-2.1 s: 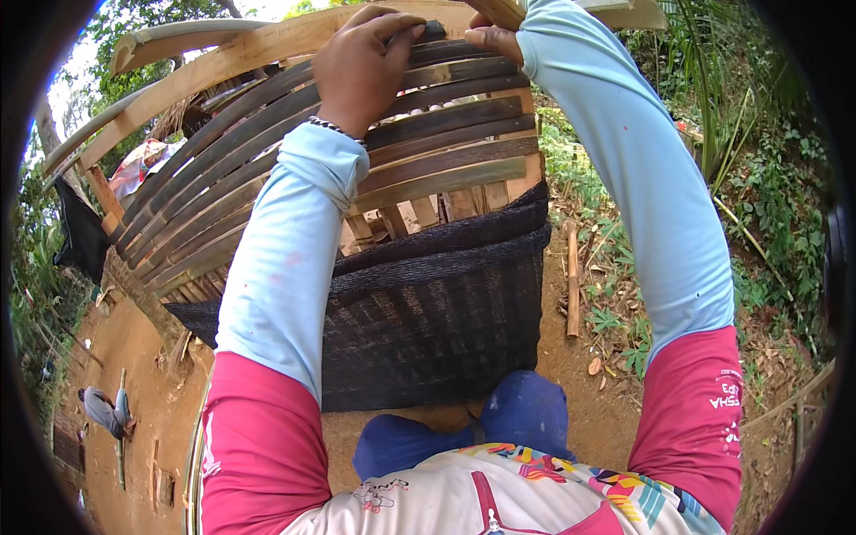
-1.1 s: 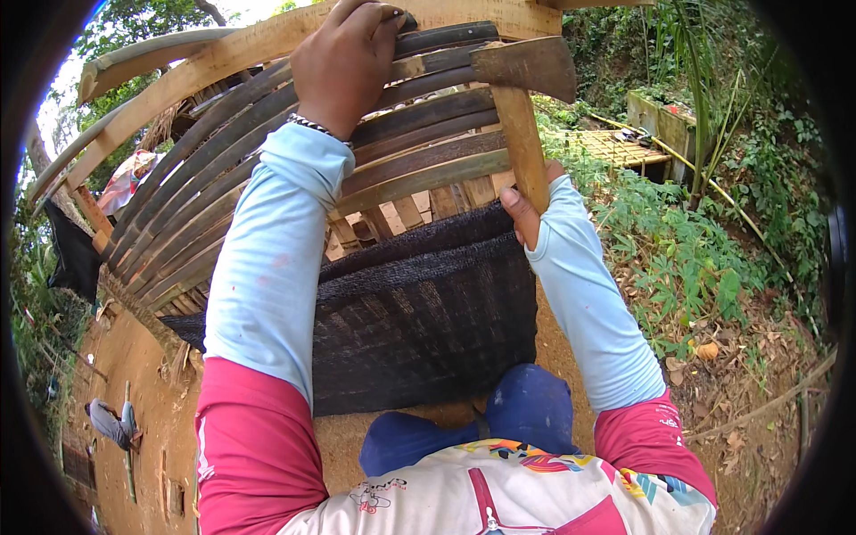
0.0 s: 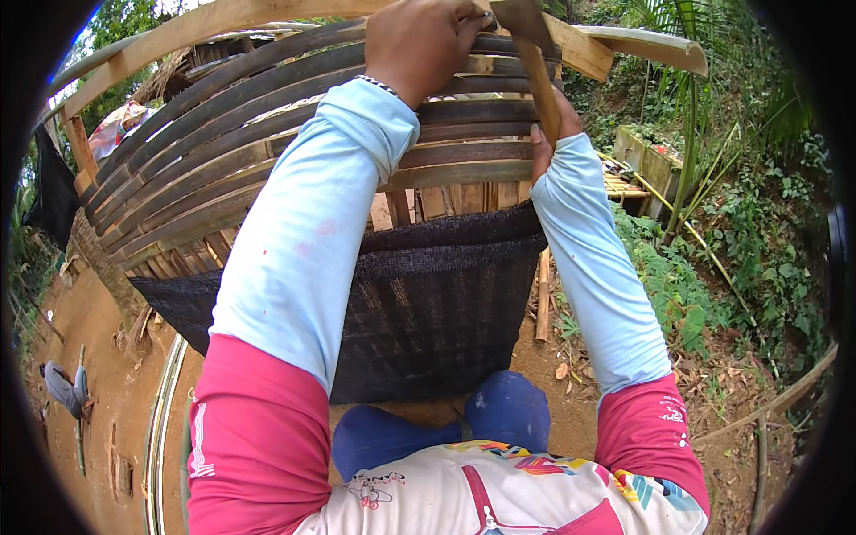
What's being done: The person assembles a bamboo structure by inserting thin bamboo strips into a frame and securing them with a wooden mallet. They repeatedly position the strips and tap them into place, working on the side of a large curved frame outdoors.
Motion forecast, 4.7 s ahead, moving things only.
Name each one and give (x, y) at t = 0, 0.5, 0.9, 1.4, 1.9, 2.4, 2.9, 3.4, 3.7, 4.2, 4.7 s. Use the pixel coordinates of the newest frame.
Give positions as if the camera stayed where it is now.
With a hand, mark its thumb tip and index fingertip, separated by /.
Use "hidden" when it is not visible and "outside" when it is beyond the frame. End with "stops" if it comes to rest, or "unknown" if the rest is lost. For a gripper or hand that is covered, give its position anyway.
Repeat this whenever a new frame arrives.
hatchet with wooden handle: (535, 64) (546, 59) (529, 66) (548, 68) (555, 82) (526, 59) (535, 57) (599, 72) (591, 62) (551, 58) (580, 62)
left hand: (484, 10)/(478, 17) (486, 9)/(476, 18) (486, 10)/(474, 18) (486, 15)/(475, 20) (469, 18)/(482, 15) (447, 18)/(453, 18) (448, 20)/(446, 21) (453, 23)/(448, 17) (444, 20)/(439, 22) (455, 22)/(450, 17) (455, 23)/(448, 18)
right hand: (541, 129)/(544, 82) (545, 127)/(544, 82) (541, 127)/(541, 86) (551, 135)/(560, 98) (551, 148)/(571, 110) (533, 123)/(541, 82) (538, 124)/(557, 81) (550, 125)/(578, 89) (553, 122)/(578, 86) (529, 125)/(550, 93) (533, 123)/(546, 101)

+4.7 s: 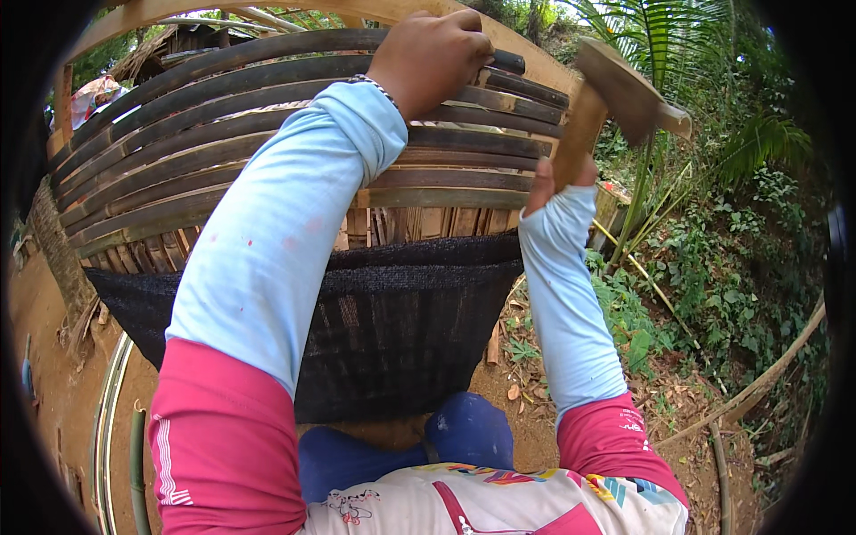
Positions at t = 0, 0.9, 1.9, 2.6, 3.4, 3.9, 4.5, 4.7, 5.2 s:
hatchet with wooden handle: (588, 114) (534, 92) (491, 350) (474, 26) (401, 161) (405, 74) (563, 3) outside (638, 56)
long dark bamboo strip: hidden hidden (358, 68) (358, 68) (327, 123) (362, 59) outside outside outside
left hand: (494, 59)/(487, 53) (493, 58)/(485, 51) (337, 484)/(336, 489) (225, 499)/(231, 476) (245, 469)/(246, 450) (239, 480)/(236, 459) (163, 515)/(176, 495) (168, 493)/(185, 486) unknown
right hand: (538, 160)/(552, 143) (527, 152)/(542, 140) (488, 390)/(488, 378) (458, 30)/(461, 41) (415, 185)/(420, 185) (410, 94)/(431, 97) (557, 39)/(594, 47) (588, 29)/(625, 40) (610, 120)/(653, 89)

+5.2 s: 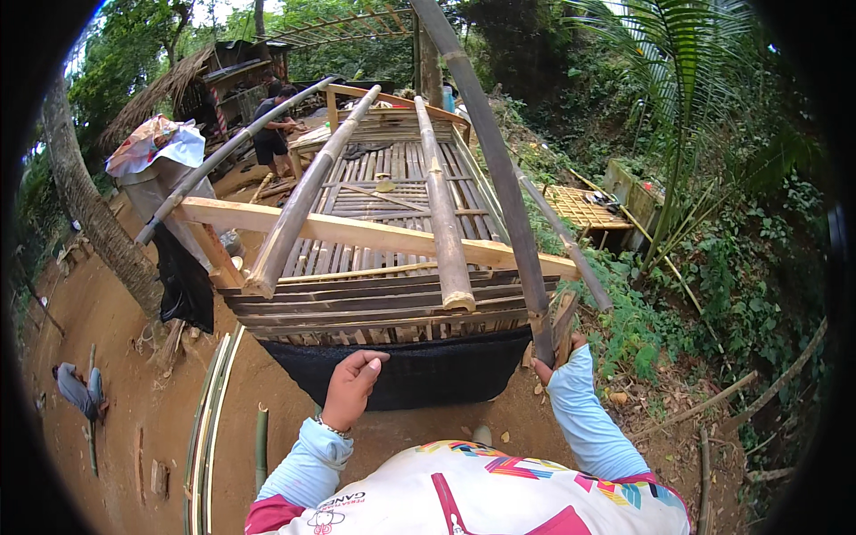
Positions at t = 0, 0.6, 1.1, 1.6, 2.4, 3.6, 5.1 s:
hatchet with wooden handle: (564, 324) (529, 364) (484, 390) (492, 381) (507, 365) (533, 394) (404, 310)
long dark bamboo strip: (492, 147) (316, 256) (302, 282) (361, 262) (407, 378) (417, 390) (309, 293)
left hand: (379, 363)/(389, 360) (367, 325)/(379, 309) (364, 352)/(372, 345) (380, 373)/(374, 376) (429, 435)/(432, 428) (313, 385)/(326, 397) (242, 279)/(261, 296)
right hand: (534, 363)/(561, 340) (520, 386)/(536, 362) (489, 413)/(497, 392) (466, 391)/(474, 381) (538, 309)/(524, 326) (563, 358)/(551, 375) (438, 288)/(426, 298)

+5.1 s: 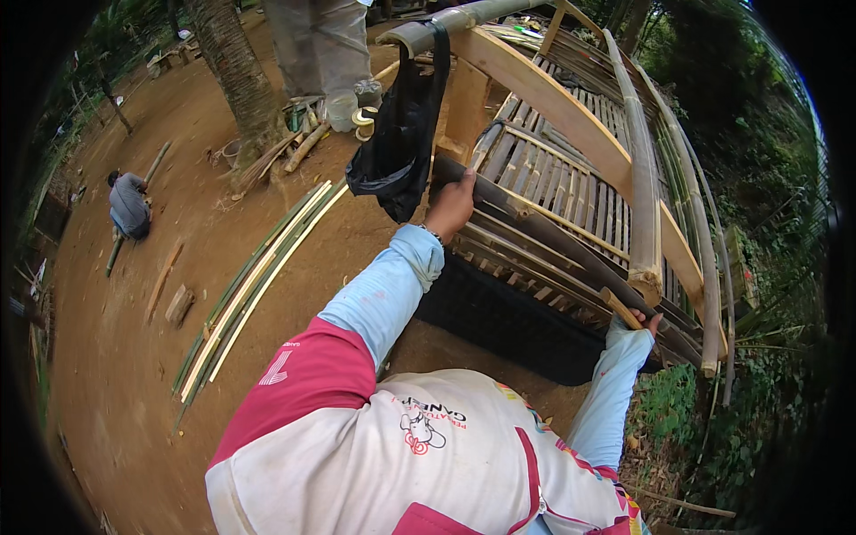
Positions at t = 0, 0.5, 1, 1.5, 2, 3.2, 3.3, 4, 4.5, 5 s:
hatchet with wooden handle: (621, 309) (625, 283) (623, 277) (623, 277) (623, 278) (610, 277) (606, 280) (621, 284) (627, 301) (635, 306)
long dark bamboo strip: (562, 243) (566, 233) (567, 228) (567, 227) (581, 230) (624, 260) (621, 257) (623, 256) (578, 231) (571, 227)
left hand: (469, 169)/(477, 199) (472, 167)/(472, 204) (473, 168)/(466, 200) (463, 175)/(441, 179) (458, 173)/(425, 162) (446, 163)/(418, 152) (449, 162)/(418, 151) (445, 163)/(419, 154) (460, 171)/(427, 160) (446, 166)/(431, 160)
right hand: (664, 315)/(647, 314) (662, 290)/(650, 280) (664, 282)/(653, 276) (662, 278)/(653, 280) (658, 274)/(652, 283) (645, 269)/(642, 288) (648, 271)/(644, 291) (663, 280)/(658, 298) (670, 293)/(658, 298) (674, 294)/(658, 299)

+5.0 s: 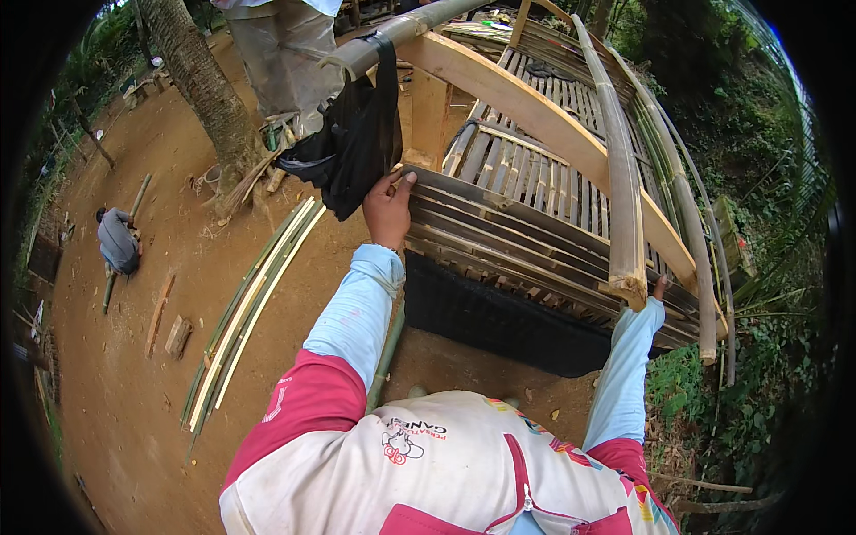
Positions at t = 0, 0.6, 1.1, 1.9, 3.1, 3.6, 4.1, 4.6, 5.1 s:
hatchet with wooden handle: (626, 295) (635, 299) (632, 296) (545, 395) (465, 187) (470, 178) (480, 177) (468, 196) (456, 188)
long dark bamboo strip: (551, 225) (548, 217) (544, 218) (593, 241) (570, 233) (540, 221) (550, 221) (543, 222) (555, 227)
left hand: (415, 177)/(400, 172) (424, 178)/(399, 167) (422, 175)/(410, 166) (400, 168)/(387, 167) (415, 171)/(408, 163) (412, 179)/(407, 167) (413, 181)/(433, 188) (409, 169)/(441, 188) (423, 181)/(446, 197)
right hand: (665, 279)/(650, 285) (672, 283)/(663, 290) (677, 280)/(661, 294) (538, 413)/(543, 409) (449, 203)/(471, 198) (445, 195)/(479, 196) (450, 195)/(468, 199) (425, 211)/(438, 211) (424, 213)/(431, 204)

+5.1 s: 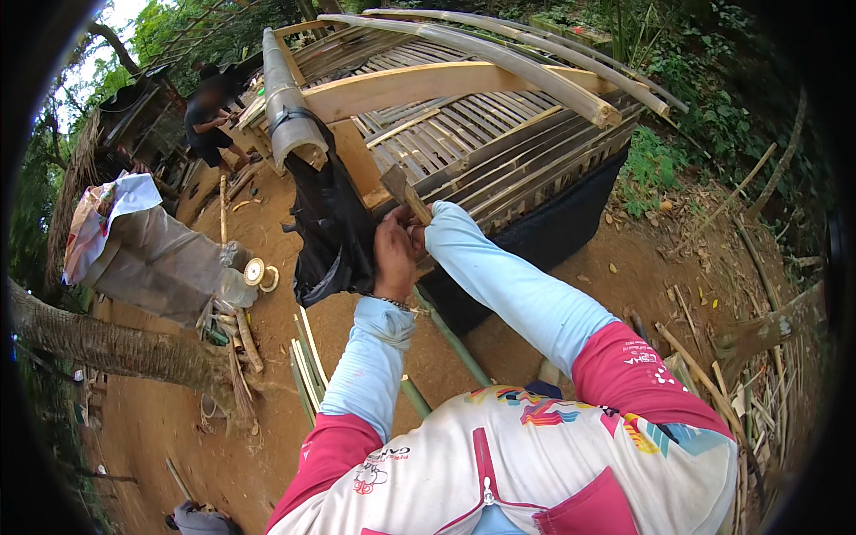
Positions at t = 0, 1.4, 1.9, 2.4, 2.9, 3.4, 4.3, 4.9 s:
hatchet with wooden handle: (409, 195) (400, 188) (415, 188) (433, 177) (430, 180) (441, 173) (448, 175) (447, 297)
long dark bamboo strip: (500, 144) (509, 138) (501, 140) (487, 148) (480, 152) (471, 160) stops
left hand: (389, 214)/(414, 206) (414, 218)/(414, 215) (411, 216)/(409, 215) (394, 228)/(389, 228) (386, 224)/(385, 220) stops
right hand: (409, 235)/(405, 226) (418, 218)/(414, 208) (420, 210)/(421, 195) (425, 198)/(435, 187) (424, 199)/(429, 193) (426, 198)/(435, 201) (426, 198)/(436, 200) (451, 328)/(454, 305)

